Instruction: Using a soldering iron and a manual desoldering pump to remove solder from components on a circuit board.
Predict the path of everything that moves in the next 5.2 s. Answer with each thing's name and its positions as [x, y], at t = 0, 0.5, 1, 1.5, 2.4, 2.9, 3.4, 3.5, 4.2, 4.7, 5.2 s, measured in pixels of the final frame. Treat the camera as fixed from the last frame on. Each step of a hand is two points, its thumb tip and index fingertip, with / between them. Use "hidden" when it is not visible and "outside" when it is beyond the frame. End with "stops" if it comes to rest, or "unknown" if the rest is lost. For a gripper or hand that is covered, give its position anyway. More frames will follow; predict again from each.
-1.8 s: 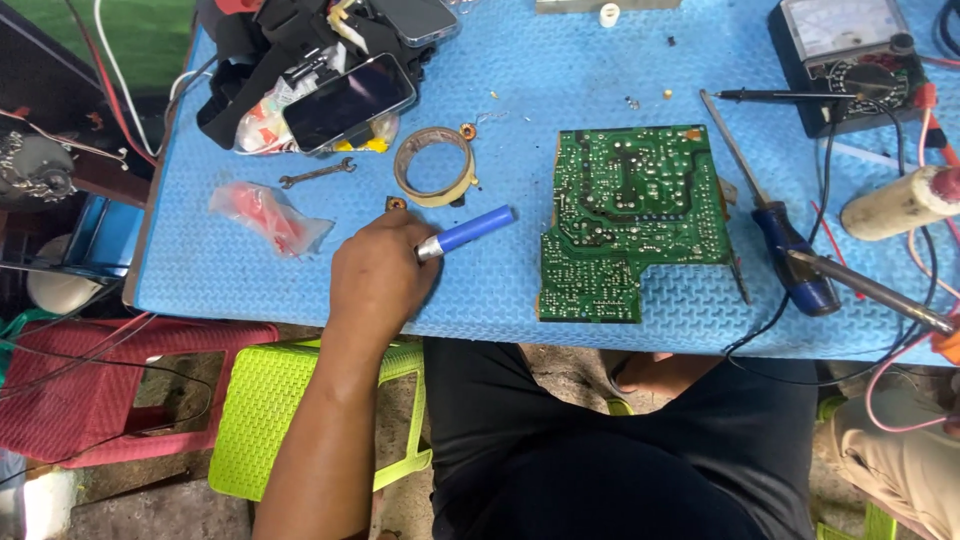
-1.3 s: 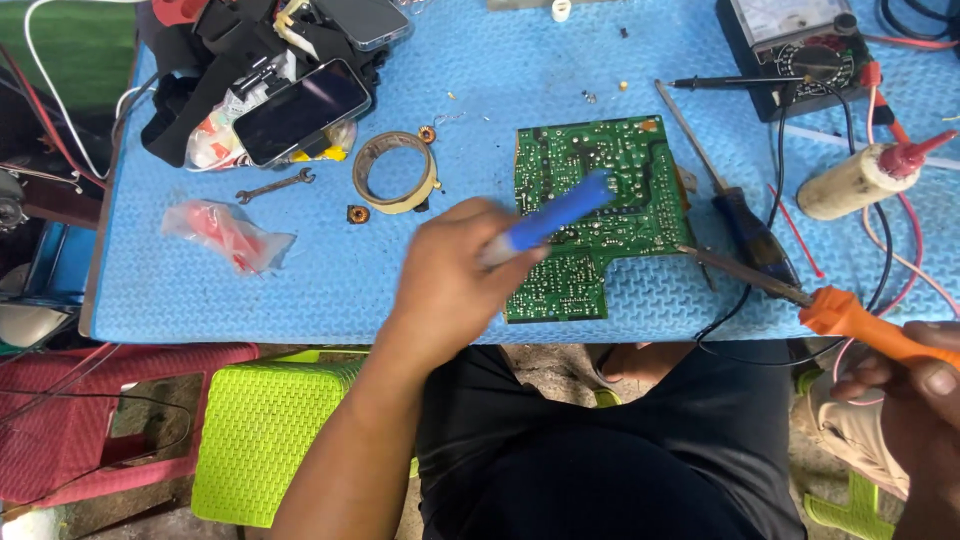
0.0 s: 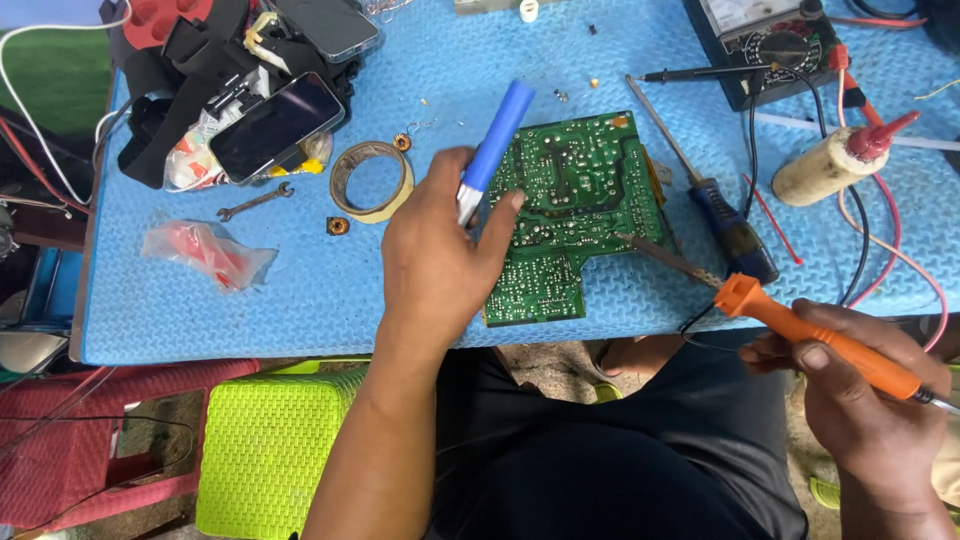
blue and silver desoldering pump: [480, 172] [476, 235] [476, 241] [473, 242] [440, 228] [423, 179] [482, 130] [503, 137] [547, 151] [596, 159] [561, 150]
orange soldering iron: [768, 312] [746, 332] [739, 337] [736, 336] [735, 337] [732, 339] [731, 338] [730, 340] [731, 341] [733, 343] [763, 342]
left hand: [516, 195]/[480, 172] [518, 260]/[489, 212] [515, 259]/[489, 210] [516, 260]/[492, 211] [480, 244]/[450, 199] [414, 179]/[423, 133] [509, 138]/[516, 106] [523, 140]/[533, 118] [571, 155]/[582, 134] [623, 197]/[630, 178] [580, 178]/[605, 137]
right hand: [810, 354]/[806, 308] [794, 372]/[777, 328] [771, 387]/[781, 340] [767, 395]/[776, 345] [765, 393]/[769, 347] [761, 393]/[771, 351] [762, 394]/[768, 352] [762, 394]/[771, 353] [761, 399]/[772, 353] [762, 400]/[770, 354] [791, 393]/[803, 348]

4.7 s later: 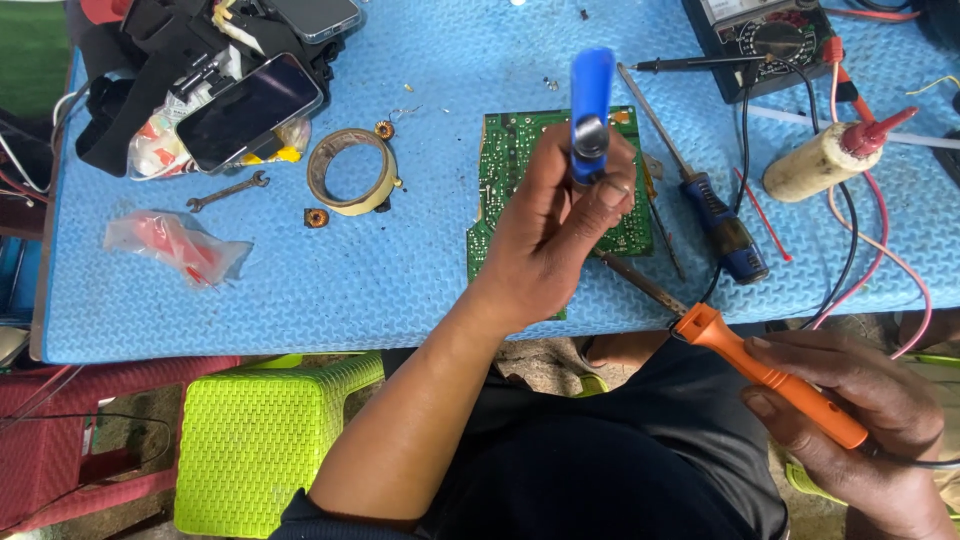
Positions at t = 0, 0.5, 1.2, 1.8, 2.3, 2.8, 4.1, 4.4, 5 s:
blue and silver desoldering pump: [588, 150] [551, 139] [409, 148] [445, 189] [471, 210] stops
orange soldering iron: [723, 341] [753, 339] [737, 338] [711, 331] [709, 330] [704, 328] [701, 337] [700, 334] [707, 324]
left hand: [617, 191]/[624, 170] [571, 170]/[598, 126] [381, 111]/[436, 151] [490, 206]/[451, 192] [498, 221]/[478, 201] stops
right hand: [751, 399]/[760, 351] [780, 392]/[794, 345] [768, 387]/[776, 338] [744, 384]/[748, 334] [740, 382]/[744, 337] [734, 381]/[740, 339] [728, 401]/[734, 349] [726, 399]/[733, 350] [738, 382]/[740, 335]

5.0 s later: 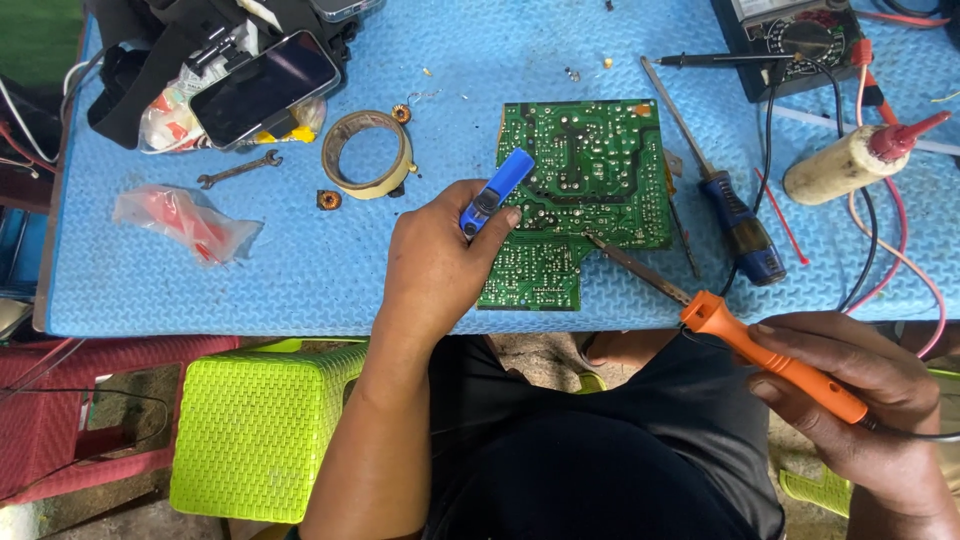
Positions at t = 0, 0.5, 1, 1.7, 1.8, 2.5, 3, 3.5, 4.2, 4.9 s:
blue and silver desoldering pump: [487, 202] [468, 198] [357, 133] [492, 136] [500, 137] [528, 142] [589, 153] [464, 114] [374, 127] [458, 198]
orange soldering iron: [726, 327] [726, 326] [726, 326] [726, 327] [724, 327] [725, 329] [726, 333] [791, 323] [791, 317] [756, 324]
left hand: [512, 213]/[497, 197] [499, 215]/[479, 194] [390, 143]/[392, 93] [514, 137]/[523, 120] [527, 140]/[534, 123] [568, 157]/[569, 142] [620, 203]/[624, 181] [447, 125]/[510, 119] [311, 91]/[388, 83] [503, 230]/[475, 199]
right hand: [755, 387]/[760, 339] [758, 384]/[760, 334] [757, 386]/[759, 334] [755, 388]/[757, 338] [755, 389]/[757, 339] [755, 391]/[759, 341] [756, 396]/[760, 344] [832, 382]/[833, 332] [838, 376]/[830, 316] [795, 373]/[797, 324]

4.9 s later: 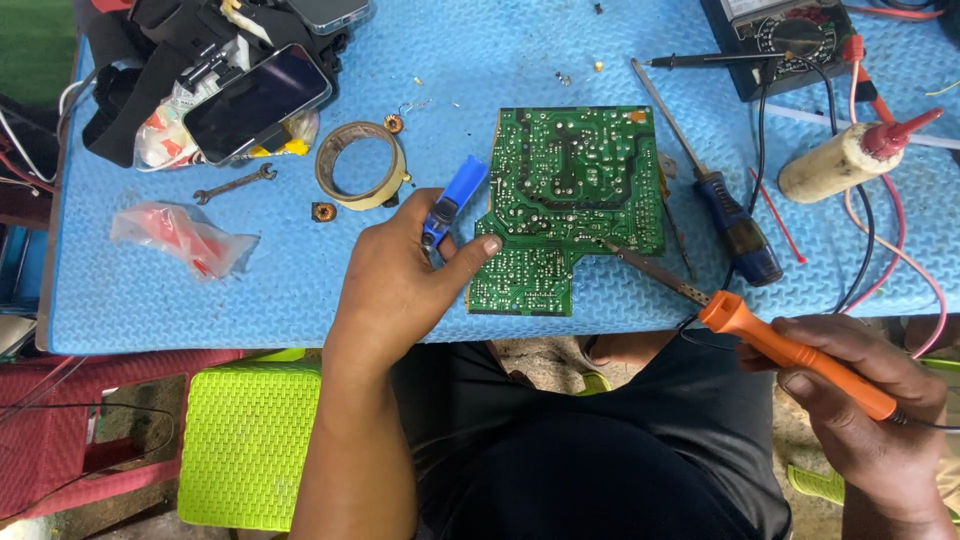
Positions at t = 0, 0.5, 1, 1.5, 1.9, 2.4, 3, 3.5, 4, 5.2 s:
blue and silver desoldering pump: [446, 210] [464, 229] [465, 231] [462, 228] [454, 208] [441, 185] [441, 191] [441, 192] [430, 188] [427, 173]
orange soldering iron: [749, 327] [743, 330] [742, 325] [740, 326] [733, 329] [715, 327] stops
left hand: [491, 241]/[463, 210] [499, 256]/[480, 213] [497, 254]/[481, 212] [493, 251]/[477, 206] [484, 229]/[472, 182] [476, 203]/[455, 188] [477, 204]/[452, 181] [476, 205]/[451, 182] [467, 200]/[438, 186] [432, 150]/[435, 111]
right hand: [789, 376]/[790, 327] [782, 381]/[781, 331] [783, 380]/[777, 322] [781, 381]/[771, 324] [773, 388]/[764, 328] [751, 390]/[755, 339] [754, 387]/[755, 336] [755, 389]/[752, 336] [761, 390]/[752, 337] [755, 396]/[750, 344]

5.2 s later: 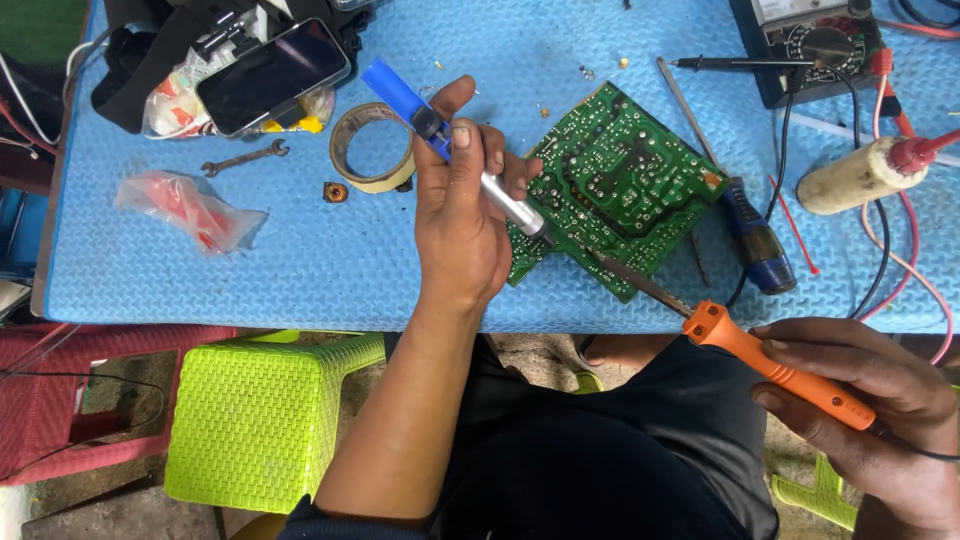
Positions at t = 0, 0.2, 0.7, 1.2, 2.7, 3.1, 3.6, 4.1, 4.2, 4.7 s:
blue and silver desoldering pump: [458, 154] [458, 157] [453, 158] [455, 157] [454, 156] [453, 155] [454, 155] [451, 152] [452, 152] [514, 150]
orange soldering iron: [729, 336] [730, 339] [716, 349] [684, 374] [716, 353] [714, 342] [730, 328] stops
left hand: [467, 131]/[470, 91] [464, 128]/[467, 83] [459, 133]/[462, 89] [460, 135]/[462, 90] [450, 131]/[458, 84] [449, 127]/[458, 85] [450, 126]/[461, 81] [446, 126]/[456, 81] [446, 122]/[458, 80] [549, 157]/[545, 90]
right hand: [769, 401]/[769, 348] [769, 400]/[770, 348] [752, 425]/[761, 361] [697, 449]/[713, 401] [738, 421]/[764, 374] [746, 408]/[769, 356] [768, 388]/[781, 338] stops

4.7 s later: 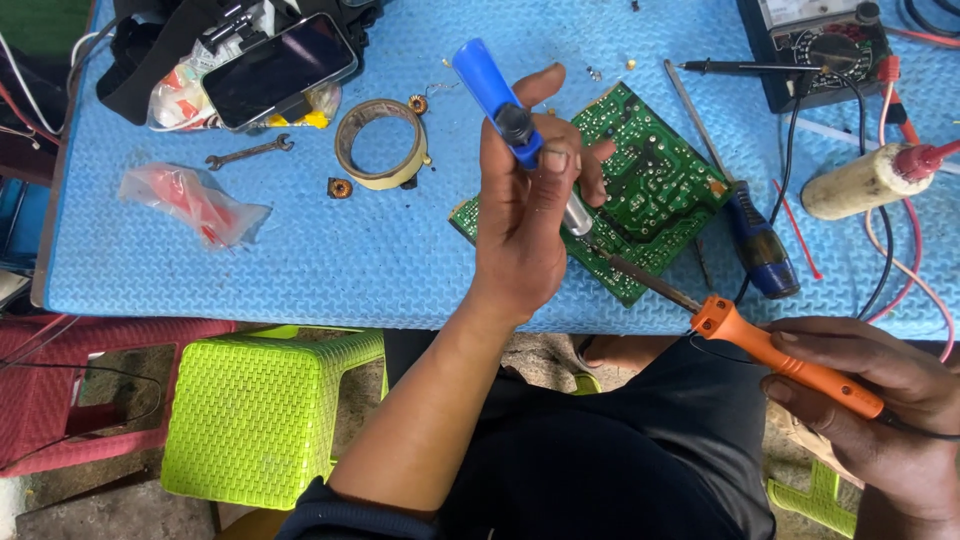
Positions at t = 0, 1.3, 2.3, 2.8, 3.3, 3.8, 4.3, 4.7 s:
blue and silver desoldering pump: [525, 147] [569, 162] [440, 138] [473, 197] [482, 211] [480, 210] [417, 158] [514, 161]
orange soldering iron: [737, 330] [741, 338] [763, 322] [732, 319] stops
left hand: [561, 154]/[558, 87] [602, 198]/[625, 128] [412, 94]/[454, 129] [535, 269]/[469, 158] [528, 274]/[473, 165] [532, 275]/[470, 162] [469, 161]/[460, 114] [552, 168]/[560, 125]
right hand: [778, 394]/[781, 338] [780, 401]/[788, 350] [810, 380]/[819, 325] [779, 376]/[785, 328] [784, 371]/[783, 323] stops

